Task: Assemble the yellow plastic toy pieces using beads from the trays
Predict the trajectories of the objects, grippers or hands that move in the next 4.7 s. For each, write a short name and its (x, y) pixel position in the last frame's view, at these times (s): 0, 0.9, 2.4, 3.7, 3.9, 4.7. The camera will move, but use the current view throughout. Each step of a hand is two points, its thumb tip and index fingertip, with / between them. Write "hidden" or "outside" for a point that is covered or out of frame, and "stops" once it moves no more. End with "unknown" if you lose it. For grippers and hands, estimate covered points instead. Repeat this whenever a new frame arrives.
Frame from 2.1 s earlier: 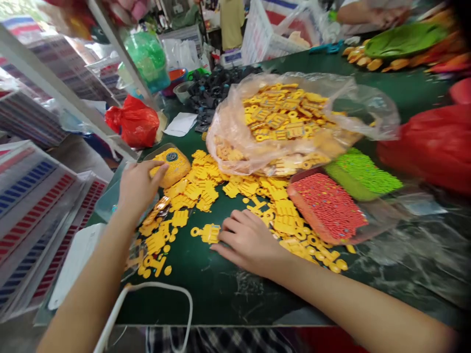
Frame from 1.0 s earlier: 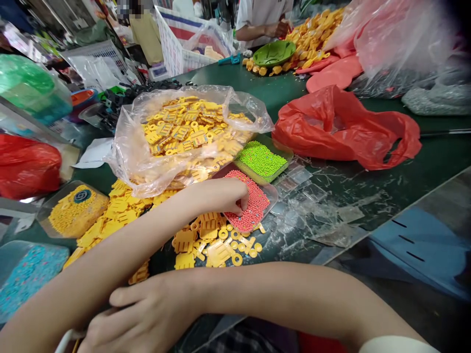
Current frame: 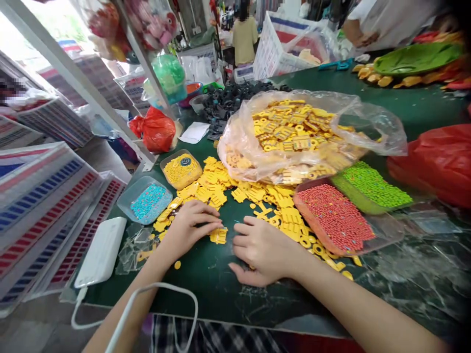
left hand: (224, 224)/(224, 225) (219, 232)/(224, 233) (205, 233)/(214, 215) (212, 231)/(216, 228) (214, 232)/(217, 230) (216, 231)/(218, 230)
right hand: (229, 264)/(243, 261) (226, 256)/(237, 259) (408, 181)/(370, 187) (365, 190)/(389, 196) unknown

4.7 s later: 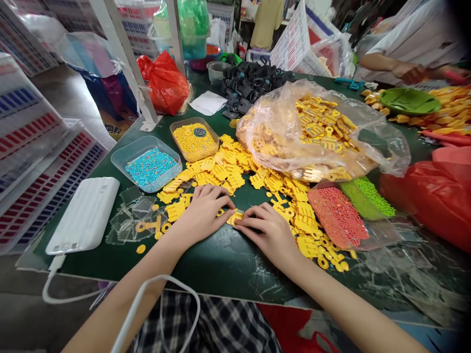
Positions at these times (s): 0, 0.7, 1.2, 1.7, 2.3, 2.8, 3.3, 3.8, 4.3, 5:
small clear plastic cover: hidden hidden hidden hidden (397, 258) (391, 257) (282, 260) (237, 220) stops
left hand: (235, 211)/(233, 210) (234, 211)/(233, 210) (232, 206)/(231, 207) (231, 204)/(229, 202) (231, 207)/(228, 201) (231, 207)/(227, 201) (244, 232)/(245, 211) (233, 223)/(237, 208) (234, 224)/(235, 211) (231, 225)/(233, 210)
right hand: (235, 226)/(233, 226) (237, 226)/(232, 222) (406, 180)/(393, 197) (405, 203)/(396, 203) (382, 250)/(385, 246) (387, 260)/(397, 254) (286, 257)/(286, 243) (238, 225)/(239, 212) stops

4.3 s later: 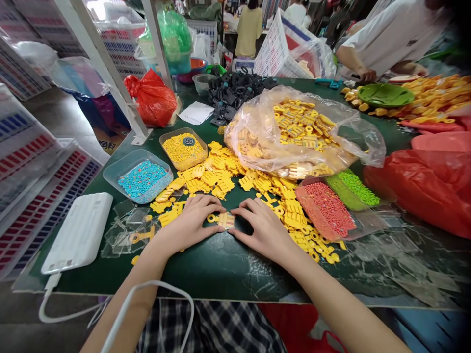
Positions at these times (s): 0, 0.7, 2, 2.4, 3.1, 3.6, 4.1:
left hand: (226, 227)/(226, 214) (224, 229)/(225, 213) (246, 212)/(251, 210) (265, 210)/(264, 206) (260, 229)/(258, 221) (213, 200)/(213, 193) (223, 218)/(224, 214)
right hand: (230, 229)/(230, 216) (229, 228)/(230, 213) (280, 187)/(276, 186) (279, 190)/(281, 192) (261, 179)/(258, 178) (232, 225)/(229, 227) (223, 232)/(230, 217)

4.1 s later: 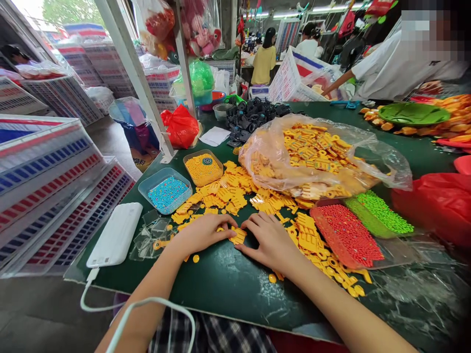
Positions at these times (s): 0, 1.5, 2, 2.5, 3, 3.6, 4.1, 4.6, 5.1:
left hand: (236, 233)/(237, 229) (184, 192)/(180, 192) (165, 187)/(170, 192) (176, 195)/(181, 194) (164, 200)/(174, 201) (172, 204)/(174, 207) (194, 188)/(194, 192) (238, 229)/(238, 231) (244, 226)/(241, 232)

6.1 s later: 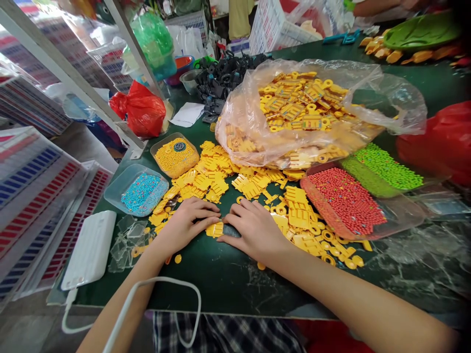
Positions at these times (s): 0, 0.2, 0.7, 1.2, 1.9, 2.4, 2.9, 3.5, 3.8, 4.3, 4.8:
left hand: (219, 218)/(222, 221) (219, 214)/(220, 218) (145, 176)/(147, 179) (173, 168)/(177, 169) (176, 165)/(172, 164) (173, 163)/(172, 160) (177, 171)/(170, 171) (216, 215)/(216, 216) (220, 226)/(221, 225) (218, 220)/(223, 215) (218, 224)/(221, 222)
right hand: (217, 238)/(224, 223) (217, 239)/(225, 223) (218, 238)/(226, 226) (218, 238)/(225, 227) (219, 235)/(226, 230) (218, 236)/(226, 227) (219, 237)/(226, 227) (219, 240)/(225, 228) (220, 236)/(226, 232) (221, 236)/(228, 233) (222, 236)/(229, 235)

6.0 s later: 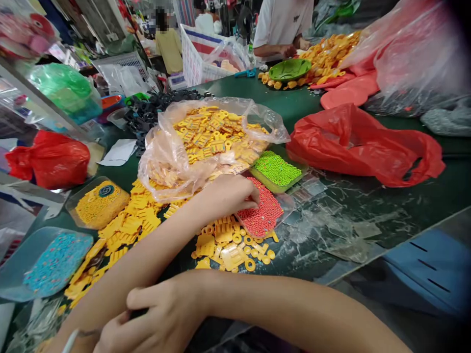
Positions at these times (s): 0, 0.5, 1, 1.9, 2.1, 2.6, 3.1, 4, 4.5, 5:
left hand: (253, 208)/(253, 208) (246, 219)/(250, 222) (249, 212)/(239, 210) (146, 284)/(157, 276) (138, 283)/(155, 274) (148, 279)/(161, 276) (111, 263)/(125, 260) (169, 222)/(179, 215) (242, 278)/(242, 280) (241, 267)/(238, 269)
right hand: outside outside outside (152, 296)/(167, 294) (153, 293)/(167, 293) (147, 237)/(153, 249) (152, 218)/(126, 247) (275, 161)/(246, 192) (345, 132)/(306, 147) (336, 142)/(307, 155)

